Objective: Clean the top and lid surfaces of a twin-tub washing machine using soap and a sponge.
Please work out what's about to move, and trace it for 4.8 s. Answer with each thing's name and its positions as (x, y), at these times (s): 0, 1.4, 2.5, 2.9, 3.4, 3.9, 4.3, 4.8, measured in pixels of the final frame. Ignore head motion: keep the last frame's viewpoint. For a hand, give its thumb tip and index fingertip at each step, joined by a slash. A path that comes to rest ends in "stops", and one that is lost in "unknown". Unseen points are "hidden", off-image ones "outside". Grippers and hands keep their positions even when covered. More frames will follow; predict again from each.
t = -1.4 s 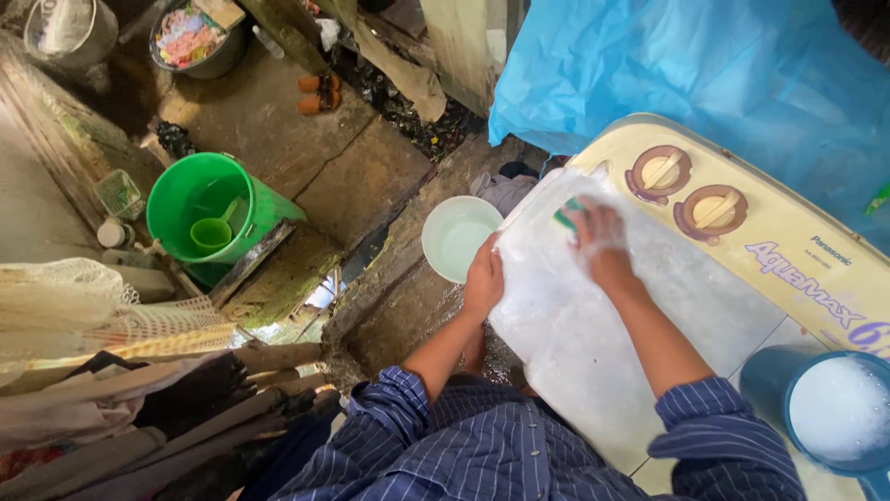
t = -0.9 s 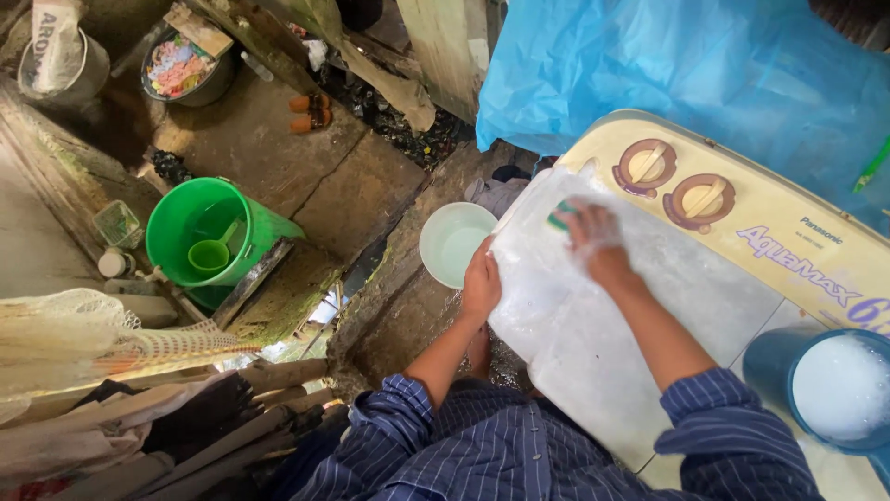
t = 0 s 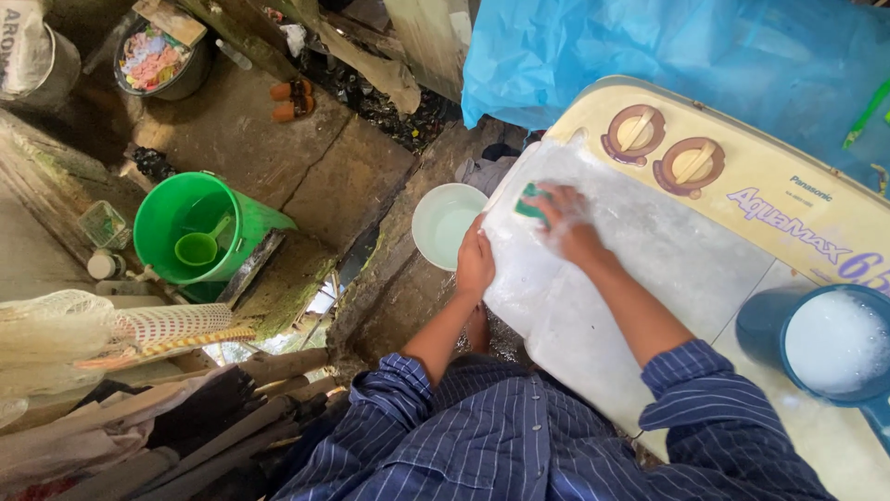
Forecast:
green scrubbing sponge: (533, 203) (513, 170) (485, 210) (510, 194) (506, 196) (503, 265) (545, 191) (583, 215)
left hand: (481, 230)/(481, 213) (486, 232)/(483, 212) (479, 232)/(458, 204) (479, 232)/(464, 205) (478, 232)/(466, 207) (470, 224)/(479, 217) (484, 231)/(474, 219) (556, 221)/(554, 185)
right hand: (543, 224)/(529, 197) (518, 183)/(511, 165) (493, 229)/(481, 203) (510, 223)/(501, 188) (504, 226)/(499, 191) (503, 295)/(486, 261) (541, 218)/(536, 178) (576, 241)/(570, 207)

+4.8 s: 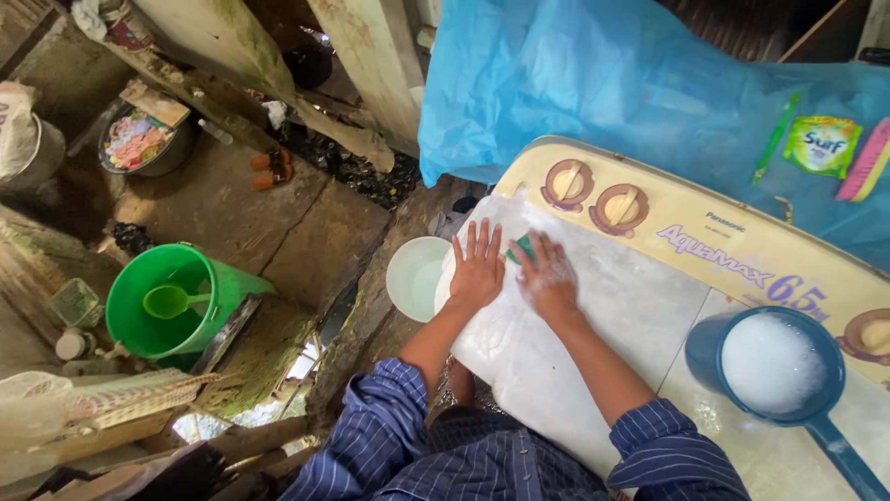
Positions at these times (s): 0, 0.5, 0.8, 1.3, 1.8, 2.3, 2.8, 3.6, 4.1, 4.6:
green scrubbing sponge: (521, 250) (561, 239) (553, 244) (552, 257) (558, 254) (556, 254) (568, 254) (547, 260) (557, 252) (563, 243)
left hand: (502, 258)/(497, 225) (529, 237)/(523, 200) (532, 255)/(547, 222) (530, 255)/(549, 224) (531, 255)/(551, 227) (529, 261)/(551, 232) (528, 260)/(551, 231) (527, 262)/(553, 231) (530, 260)/(556, 227) (540, 258)/(559, 228)
right hand: (520, 275)/(508, 244) (546, 265)/(550, 225) (539, 265)/(552, 229) (532, 279)/(553, 244) (540, 272)/(560, 239) (532, 260)/(564, 240) (547, 263)/(573, 241) (523, 264)/(551, 247) (532, 264)/(558, 240) (543, 254)/(571, 232)

